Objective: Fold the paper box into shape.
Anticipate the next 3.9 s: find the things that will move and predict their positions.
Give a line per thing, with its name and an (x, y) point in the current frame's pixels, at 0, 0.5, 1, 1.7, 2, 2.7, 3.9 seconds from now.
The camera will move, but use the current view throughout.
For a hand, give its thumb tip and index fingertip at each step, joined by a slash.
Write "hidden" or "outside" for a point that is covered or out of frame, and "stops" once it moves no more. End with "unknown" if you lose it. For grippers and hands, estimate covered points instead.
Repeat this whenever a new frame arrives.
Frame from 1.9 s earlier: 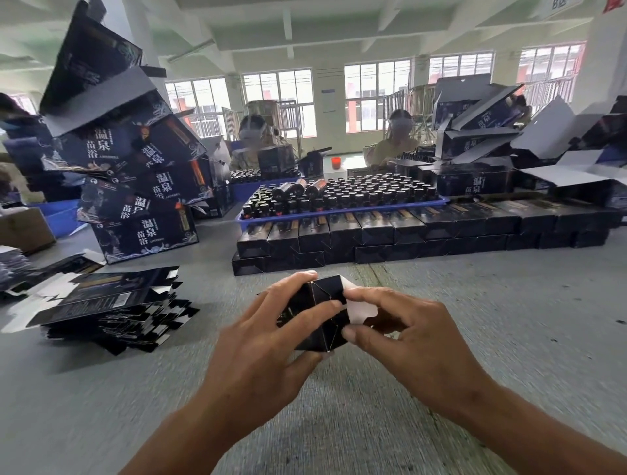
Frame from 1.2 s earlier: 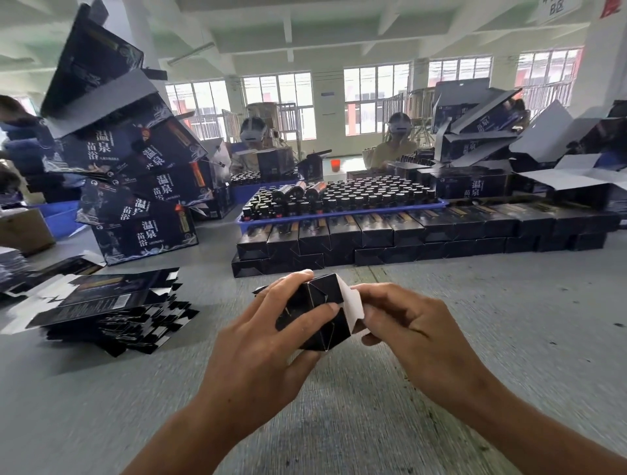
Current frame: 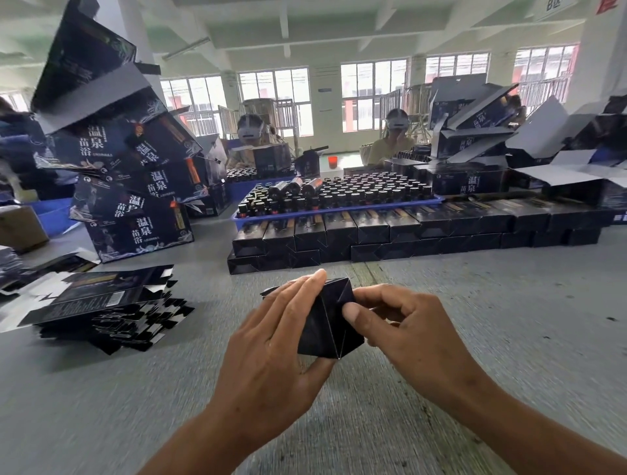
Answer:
dark printed paper box: (323, 317) (329, 283) (333, 329) (332, 331) (330, 333) (328, 337) (329, 338)
left hand: (337, 351)/(320, 270) (295, 297)/(261, 246) (324, 323)/(315, 291) (314, 315)/(312, 278) (313, 307)/(308, 276) (303, 305)/(310, 286) (298, 304)/(307, 283)
right hand: (345, 310)/(342, 295) (353, 343)/(346, 298) (355, 308)/(357, 266) (350, 308)/(355, 263) (350, 308)/(342, 266) (364, 293)/(364, 268) (360, 298)/(346, 283)

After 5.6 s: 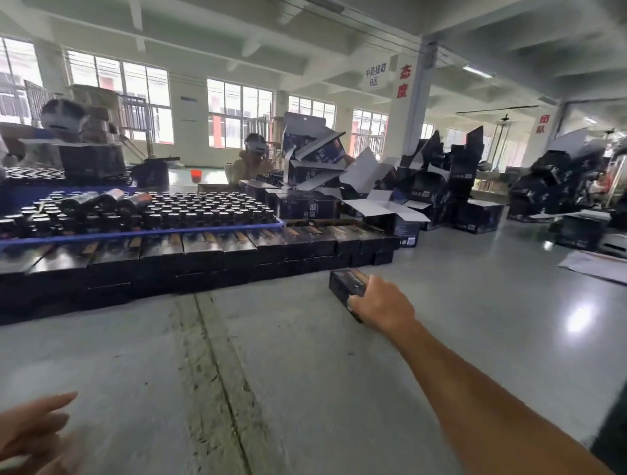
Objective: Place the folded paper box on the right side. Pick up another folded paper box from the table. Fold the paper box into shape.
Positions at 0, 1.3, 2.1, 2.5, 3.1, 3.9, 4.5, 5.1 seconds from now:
dark printed paper box: hidden hidden hidden hidden hidden (62, 420) (62, 419) (47, 410)

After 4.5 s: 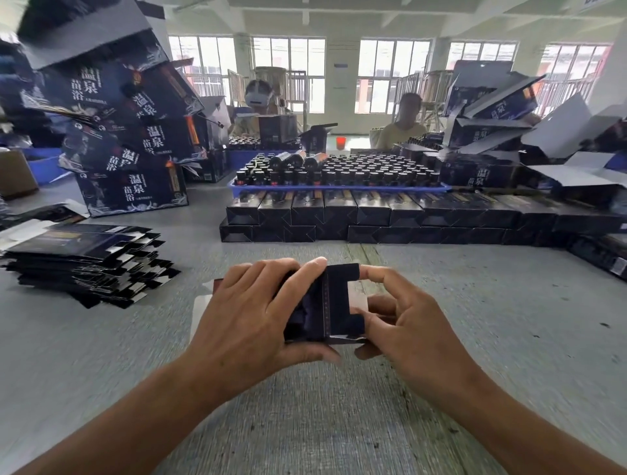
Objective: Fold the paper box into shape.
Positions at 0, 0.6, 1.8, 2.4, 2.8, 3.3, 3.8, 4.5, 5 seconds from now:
dark printed paper box: (312, 303) (307, 293) (307, 293) (307, 289) (320, 299) (329, 302) (315, 292) (330, 303) (328, 306)
left hand: (340, 355)/(314, 256) (332, 332)/(334, 281) (313, 329)/(326, 282) (313, 324)/(321, 285) (334, 333)/(329, 257) (347, 340)/(338, 255) (343, 340)/(352, 264) (315, 295)/(294, 240) (316, 301)/(299, 241)
right hand: (344, 308)/(343, 267) (356, 296)/(359, 236) (340, 317)/(337, 271) (360, 313)/(347, 260) (345, 304)/(347, 280) (346, 304)/(353, 293) (346, 308)/(350, 259) (341, 305)/(345, 275) (362, 293)/(371, 248)

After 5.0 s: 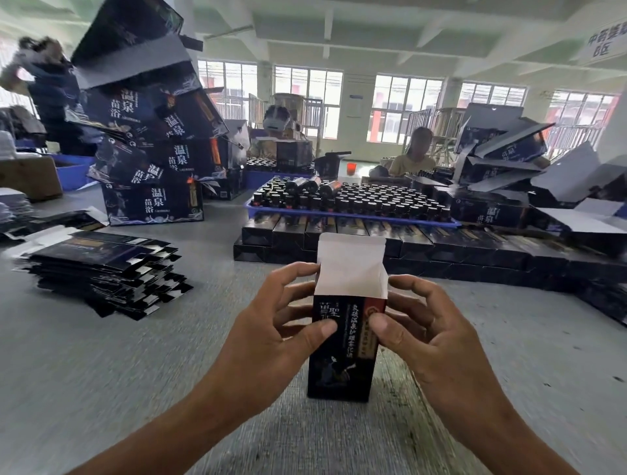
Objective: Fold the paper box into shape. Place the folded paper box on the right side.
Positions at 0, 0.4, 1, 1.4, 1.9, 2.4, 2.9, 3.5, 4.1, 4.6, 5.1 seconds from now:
dark printed paper box: (344, 339) (346, 343) (347, 346) (346, 345) (347, 346) (347, 346) (319, 311) hidden hidden outside outside
left hand: (332, 332)/(320, 272) (332, 331)/(331, 279) (321, 305)/(336, 290) (319, 304)/(333, 290) (323, 301)/(330, 289) (326, 305)/(334, 285) (301, 297)/(286, 267) unknown
right hand: (378, 328)/(388, 284) (379, 326)/(384, 273) (393, 316)/(372, 292) (395, 315)/(389, 276) (398, 313)/(387, 290) (388, 312)/(381, 298) (331, 370)/(350, 296) unknown

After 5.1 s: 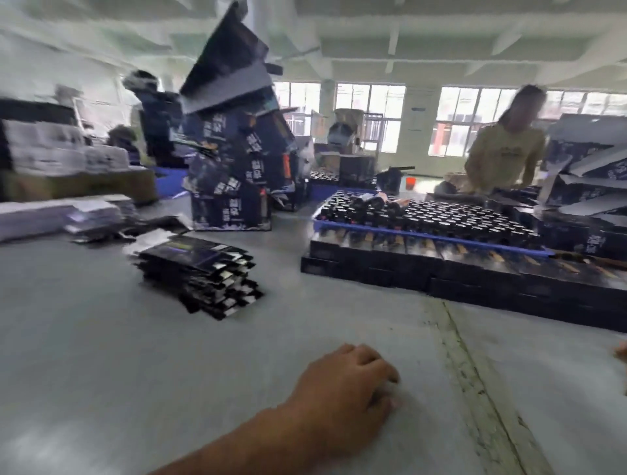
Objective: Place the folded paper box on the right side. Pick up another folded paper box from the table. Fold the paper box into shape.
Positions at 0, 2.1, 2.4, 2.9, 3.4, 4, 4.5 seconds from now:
dark printed paper box: (186, 251) hidden (385, 379) (399, 358) (411, 370) (408, 358) (406, 359)

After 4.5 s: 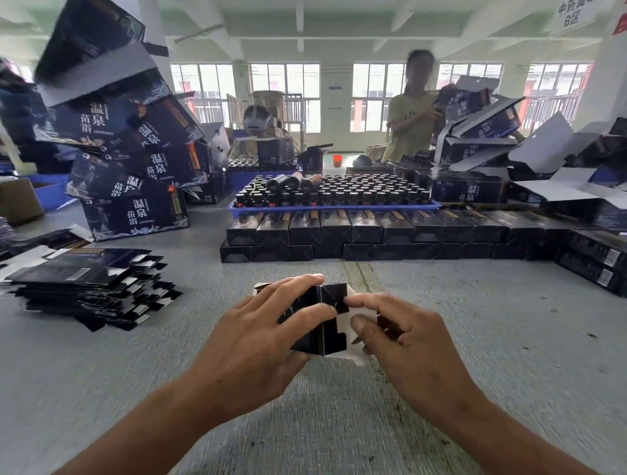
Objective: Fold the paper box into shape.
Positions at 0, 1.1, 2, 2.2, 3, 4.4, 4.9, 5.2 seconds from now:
dark printed paper box: (313, 318) (310, 312) (323, 317) (324, 318) (324, 318) (310, 298) (322, 303) (335, 326)
left hand: (310, 358)/(327, 306) (305, 350)/(330, 303) (335, 351)/(326, 273) (334, 354)/(327, 274) (335, 353)/(328, 270) (312, 346)/(342, 285) (311, 307)/(313, 274) (329, 343)/(316, 304)
right hand: (354, 320)/(343, 298) (351, 336)/(348, 281) (353, 316)/(346, 306) (349, 314)/(349, 307) (356, 317)/(349, 309) (346, 335)/(355, 279) (333, 347)/(335, 313) (344, 328)/(350, 287)

